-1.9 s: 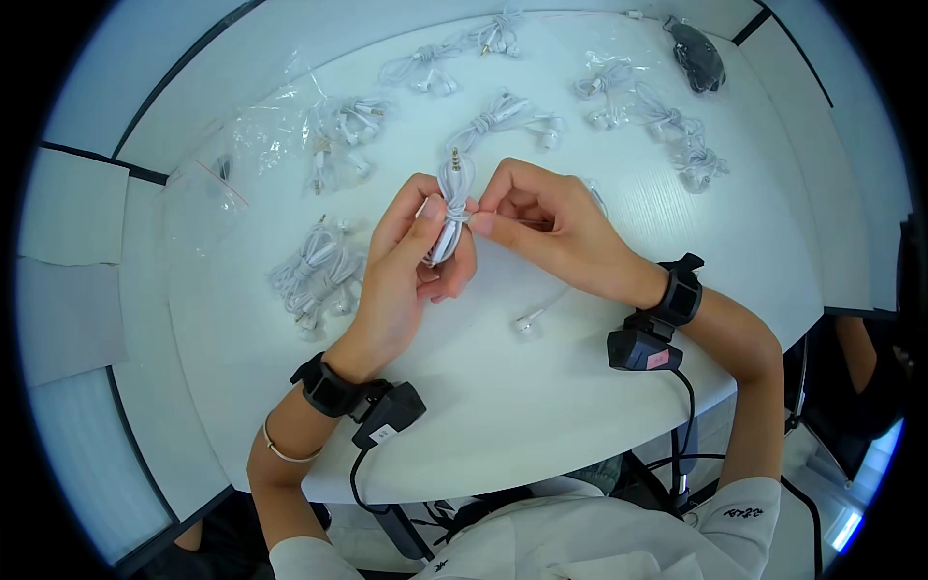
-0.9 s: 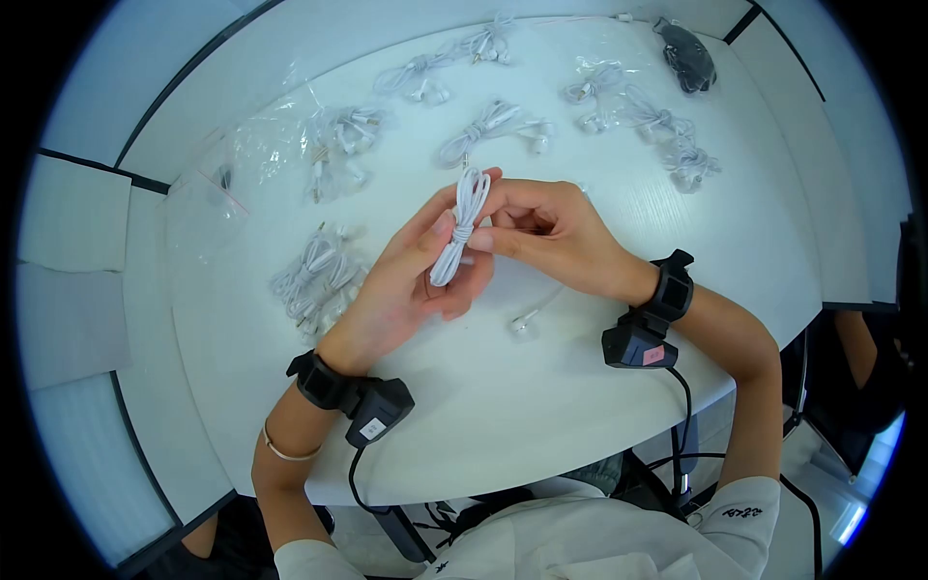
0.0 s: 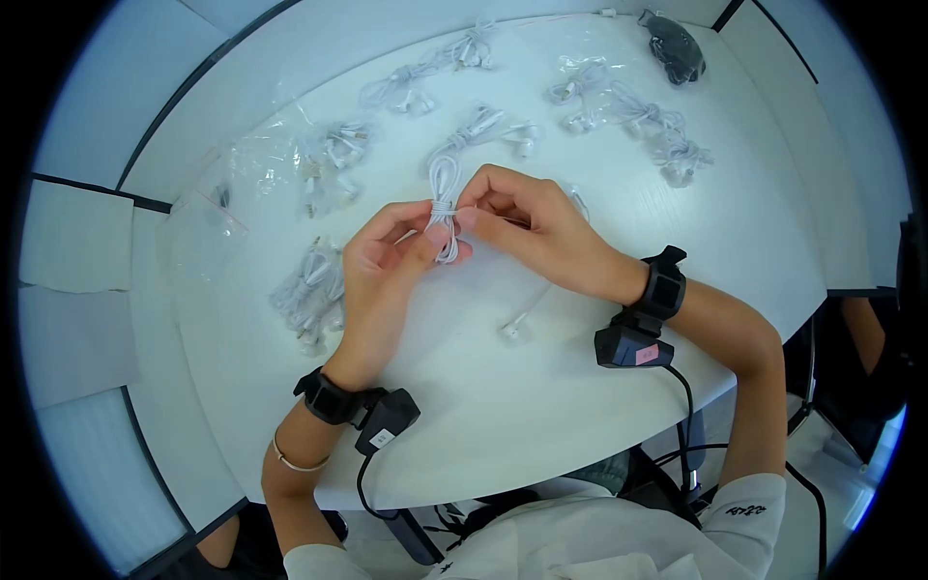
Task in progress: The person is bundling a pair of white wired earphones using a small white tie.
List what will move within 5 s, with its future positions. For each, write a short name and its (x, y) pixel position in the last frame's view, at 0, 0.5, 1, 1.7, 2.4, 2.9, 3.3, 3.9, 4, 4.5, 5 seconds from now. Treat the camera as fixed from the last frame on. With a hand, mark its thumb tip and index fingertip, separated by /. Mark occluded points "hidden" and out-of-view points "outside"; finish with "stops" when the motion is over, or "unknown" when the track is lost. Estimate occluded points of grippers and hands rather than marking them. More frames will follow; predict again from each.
left hand: (442, 228)/(446, 206) (441, 238)/(447, 201) (436, 229)/(442, 210) (451, 237)/(445, 208) (429, 229)/(446, 211) (431, 224)/(443, 200) (454, 247)/(446, 211) (430, 229)/(444, 199) (429, 229)/(444, 198) (432, 229)/(446, 207) (426, 219)/(442, 215)

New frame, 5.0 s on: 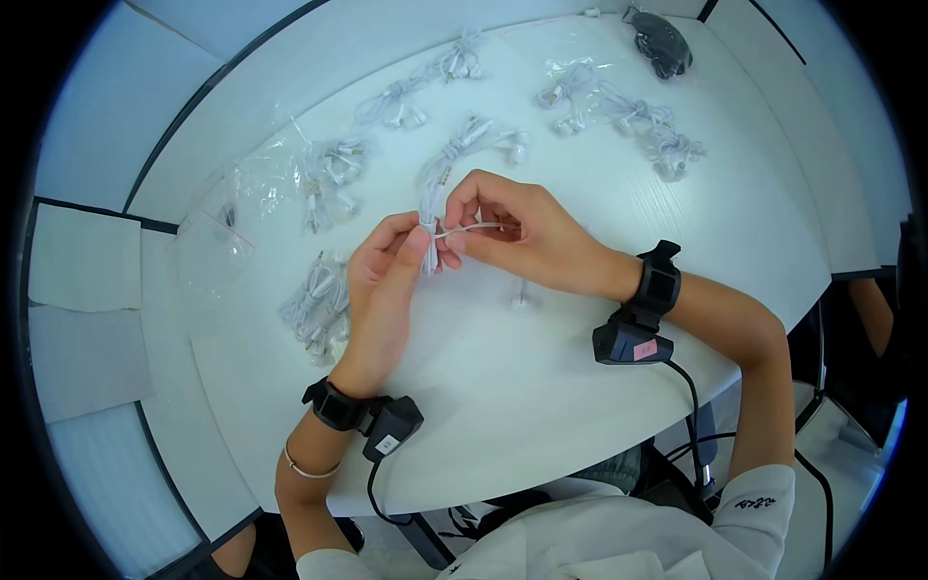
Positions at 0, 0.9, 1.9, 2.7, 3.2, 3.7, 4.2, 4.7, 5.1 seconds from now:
white wired earphones: (431, 223) (424, 229) (422, 226) (419, 216) (404, 217) (370, 215) (414, 221) (416, 221) (431, 224)
left hand: (421, 229)/(437, 224) (414, 225)/(441, 223) (425, 238)/(437, 230) (413, 225)/(435, 212) (402, 223)/(426, 217) (368, 223)/(392, 214) (411, 233)/(426, 224) (412, 230)/(437, 224) (427, 236)/(433, 218)
right hand: (466, 246)/(461, 230) (465, 242)/(469, 230) (468, 249)/(469, 239) (467, 227)/(474, 227) (466, 237)/(464, 222) (480, 214)/(445, 206) (453, 246)/(462, 243) (459, 241)/(463, 235) (463, 231)/(467, 219)

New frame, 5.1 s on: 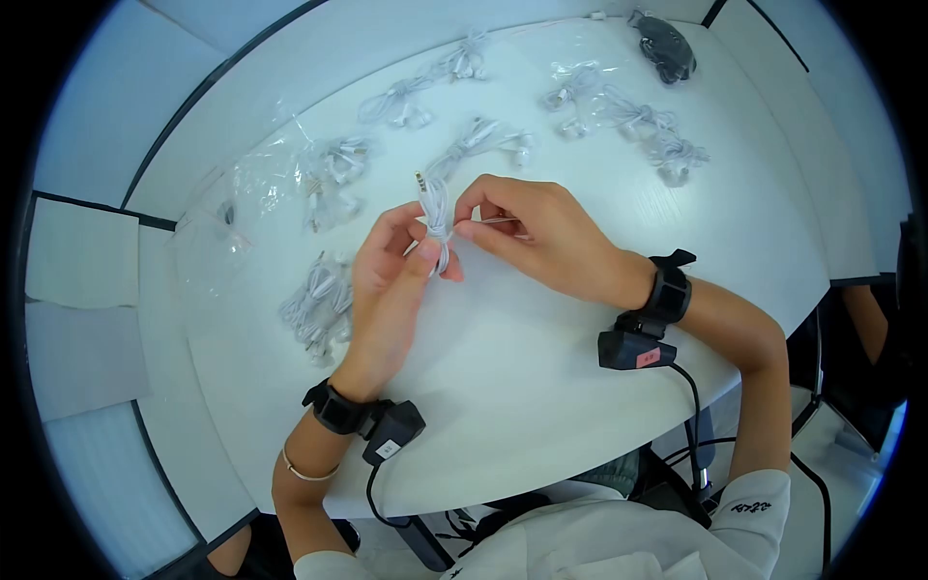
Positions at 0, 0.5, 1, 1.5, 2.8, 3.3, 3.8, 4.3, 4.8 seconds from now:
white wired earphones: (438, 225) (465, 234) (451, 224) (451, 223) (461, 221) (440, 220) (434, 217) (446, 222) (453, 221)
left hand: (435, 237)/(440, 219) (431, 240)/(452, 224) (422, 233)/(443, 246) (431, 230)/(462, 232) (438, 239)/(453, 240) (426, 232)/(453, 240) (420, 229)/(450, 223) (423, 232)/(443, 220) (450, 242)/(456, 229)

